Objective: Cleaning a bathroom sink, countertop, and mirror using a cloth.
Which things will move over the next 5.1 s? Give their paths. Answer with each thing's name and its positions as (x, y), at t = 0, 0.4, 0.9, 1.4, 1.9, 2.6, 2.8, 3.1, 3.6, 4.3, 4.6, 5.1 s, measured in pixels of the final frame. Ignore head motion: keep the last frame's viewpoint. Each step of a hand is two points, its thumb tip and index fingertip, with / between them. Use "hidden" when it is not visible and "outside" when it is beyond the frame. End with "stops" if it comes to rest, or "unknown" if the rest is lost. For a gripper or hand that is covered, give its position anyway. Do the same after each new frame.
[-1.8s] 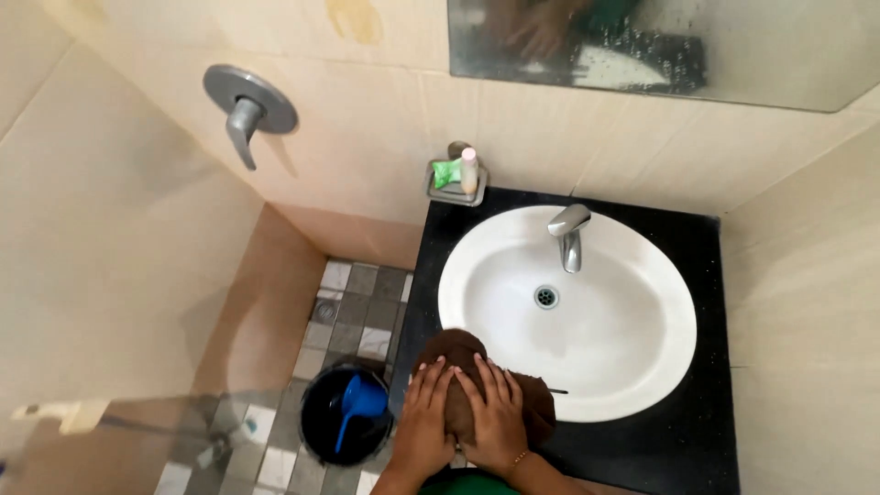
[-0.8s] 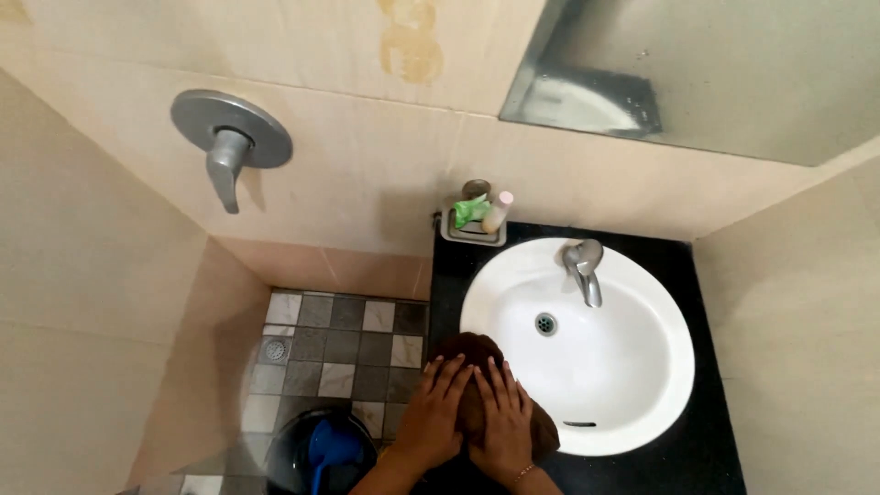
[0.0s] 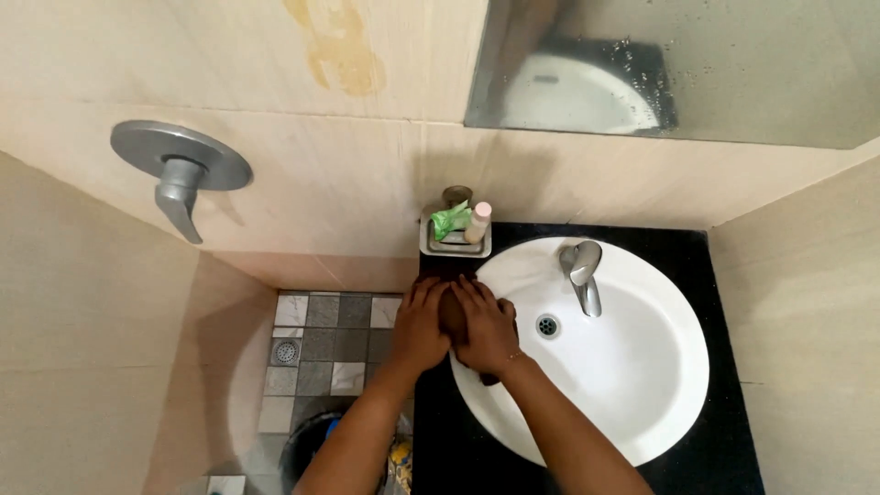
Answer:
brown cloth: (461, 319) (463, 291) (463, 289) (444, 375) (445, 417) (458, 422) (460, 417) (453, 396) (448, 405) (492, 290) (446, 397) (518, 383)
left hand: (438, 332)/(446, 282) (444, 294)/(447, 250) (440, 298)/(446, 257) (428, 413)/(427, 361) (415, 427)/(394, 386) (423, 450)/(426, 443) (429, 460)/(430, 455) (403, 361)/(365, 314) (440, 464)/(440, 386) (461, 321)/(479, 273) (409, 453)/(429, 399) (481, 411)/(536, 377)
right hand: (465, 344)/(452, 281) (463, 309)/(459, 264) (463, 312)/(463, 272) (447, 412)/(435, 356) (477, 424)/(478, 388) (494, 453)/(489, 404) (525, 441)/(519, 434) (492, 359)/(509, 317) (460, 454)/(455, 378) (500, 328)/(494, 268) (468, 449)/(440, 381) (545, 439)/(531, 365)

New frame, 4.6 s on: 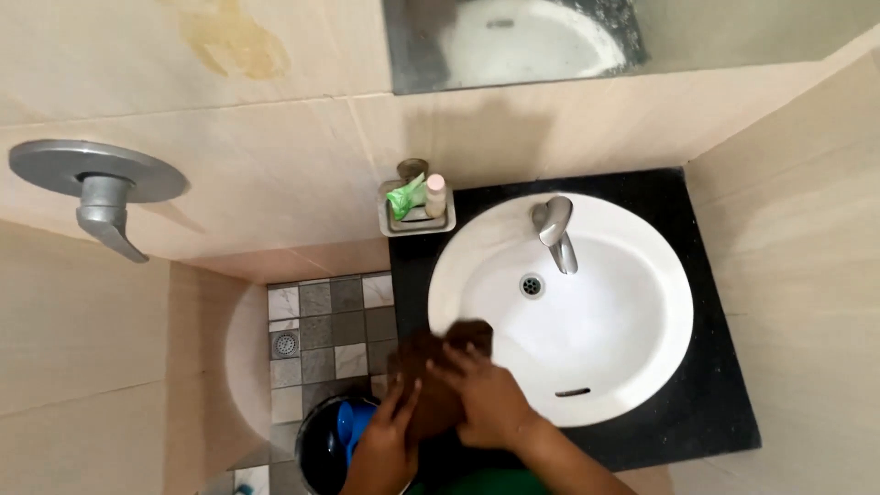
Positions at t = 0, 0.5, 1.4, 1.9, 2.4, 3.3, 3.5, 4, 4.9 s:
brown cloth: (436, 377) (503, 353) (514, 340) (469, 303) (469, 237) (392, 358) (399, 376) (423, 420) (670, 454)
left hand: (408, 437)/(419, 382) (470, 387)/(519, 345) (496, 341)/(494, 353) (445, 363)/(475, 310) (460, 270)/(443, 228) (388, 409)/(376, 377) (401, 428)/(369, 375) (421, 469)/(410, 417) outside/(687, 461)
right hand: (464, 424)/(426, 363) (537, 404)/(512, 333) (518, 380)/(514, 352) (505, 344)/(472, 288) (484, 261)/(479, 206) (411, 385)/(387, 340) (421, 407)/(397, 359) (441, 460)/(418, 394) outside/(679, 429)

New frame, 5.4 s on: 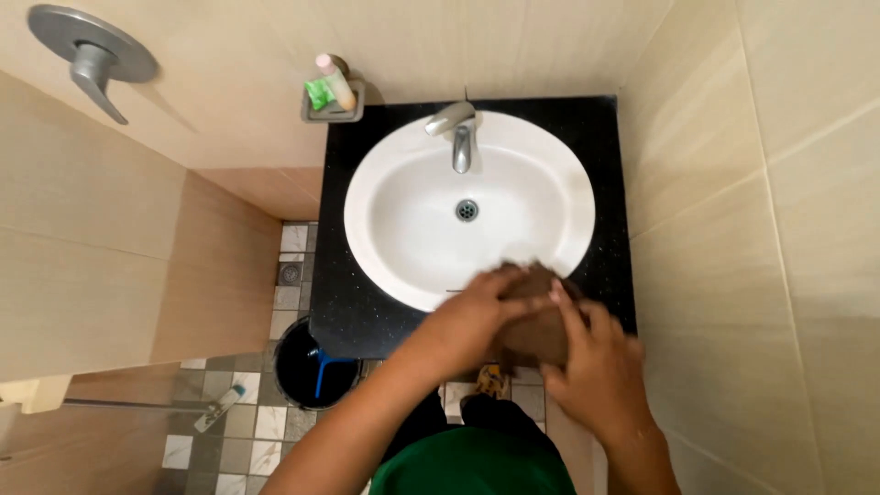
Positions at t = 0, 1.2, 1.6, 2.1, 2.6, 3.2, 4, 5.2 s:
brown cloth: (532, 313) (451, 247) (366, 270) (472, 226) (426, 244) (301, 310) (446, 266) (607, 223)
left hand: (498, 338)/(553, 303) (437, 262)/(451, 230) (336, 271)/(362, 262) (441, 237)/(470, 214) (414, 233)/(409, 243) (269, 327)/(291, 284) (431, 276)/(442, 261) (567, 256)/(608, 244)
right hand: (551, 368)/(559, 285) (438, 267)/(461, 242) (371, 297)/(363, 266) (475, 251)/(483, 211) (420, 259)/(422, 234) (336, 317)/(295, 274) (457, 287)/(455, 269) (605, 298)/(623, 240)

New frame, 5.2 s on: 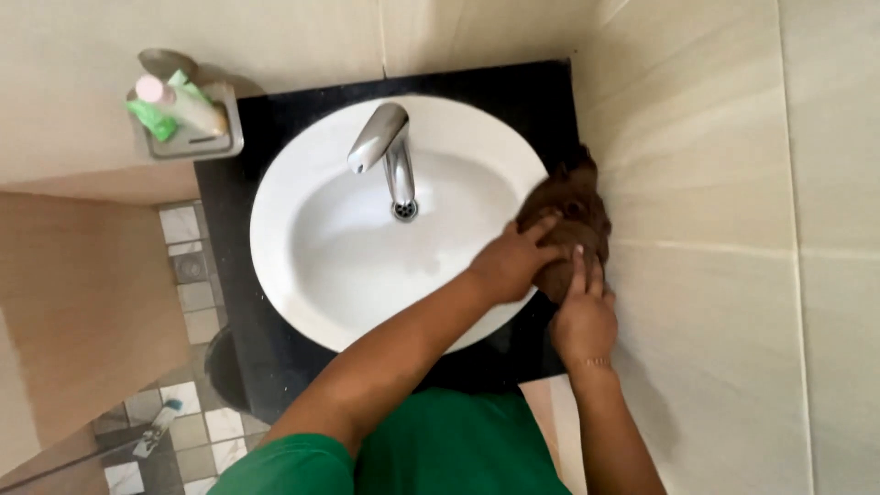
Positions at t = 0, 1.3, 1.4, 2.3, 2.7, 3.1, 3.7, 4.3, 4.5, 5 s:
brown cloth: (565, 230) (424, 374) (368, 387) (261, 348) (294, 376) (260, 261) (256, 314) (182, 376) (209, 308) (252, 198)
left hand: (525, 271)/(567, 254) (378, 412)/(420, 390) (322, 436)/(361, 398) (248, 388)/(252, 357) (289, 431)/(307, 375) (230, 292)/(232, 237) (230, 346)/(254, 299) (120, 390)/(118, 310) (131, 288)/(71, 221) (260, 241)/(213, 200)
right hand: (568, 314)/(583, 250) (416, 436)/(435, 373) (369, 449)/(374, 385) (310, 385)/(256, 337) (328, 428)/(297, 372) (286, 275)/(238, 223) (266, 366)/(253, 293) (251, 361)/(216, 323) (241, 253)/(279, 224) (248, 248)/(241, 175)

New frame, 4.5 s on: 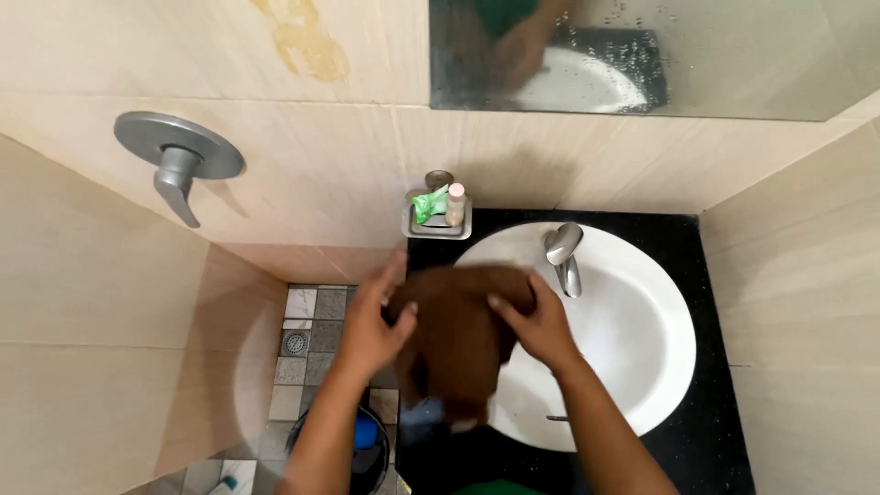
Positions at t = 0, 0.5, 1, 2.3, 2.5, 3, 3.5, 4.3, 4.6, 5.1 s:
brown cloth: (454, 337) (457, 265) (491, 231) (455, 415) (380, 473) (480, 383) (560, 305) (534, 343) (550, 380) (547, 303)
left hand: (410, 308)/(400, 253) (445, 301)/(424, 263) (483, 274)/(478, 234) outside/(430, 418) outside/(372, 434) (446, 418)/(473, 388) (532, 335)/(538, 297) (535, 371)/(513, 343) (552, 408)/(529, 378) (538, 321)/(528, 299)
right hand: (481, 299)/(505, 284) (451, 302)/(459, 247) (489, 260)/(500, 211) (456, 471)/(448, 410) outside/(392, 470) (496, 409)/(503, 351) (556, 349)/(564, 305) (538, 381)/(527, 340) (563, 414)/(563, 401) (559, 334)/(550, 298)

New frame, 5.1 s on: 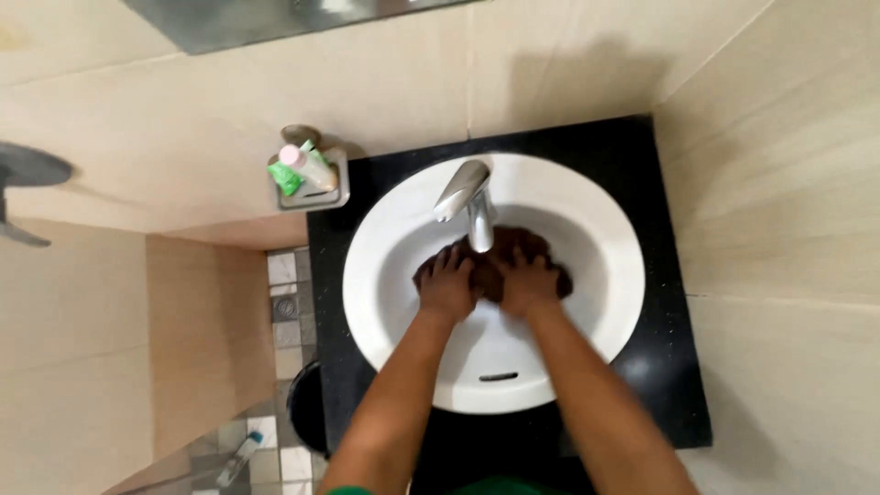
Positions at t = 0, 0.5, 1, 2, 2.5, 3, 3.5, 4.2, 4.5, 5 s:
brown cloth: (491, 268) (508, 321) (484, 286) (469, 389) (332, 453) (436, 336) (504, 263) (451, 391) (398, 460) (481, 374)
left hand: (479, 290)/(471, 266) (504, 336)/(498, 310) (471, 305)/(455, 275) (460, 419)/(444, 400) (313, 467)/(310, 463) (420, 348)/(431, 308) (491, 292)/(490, 257) (466, 400)/(448, 368) (390, 471)/(376, 444) (481, 408)/(469, 368)
right hand: (504, 302)/(497, 260) (504, 352)/(515, 317) (489, 312)/(485, 266) (482, 429)/(480, 419) (329, 488)/(334, 472) (454, 376)/(447, 316) (532, 294)/(508, 258) (461, 415)/(458, 376) (417, 494)/(398, 446) (498, 414)/(500, 369)

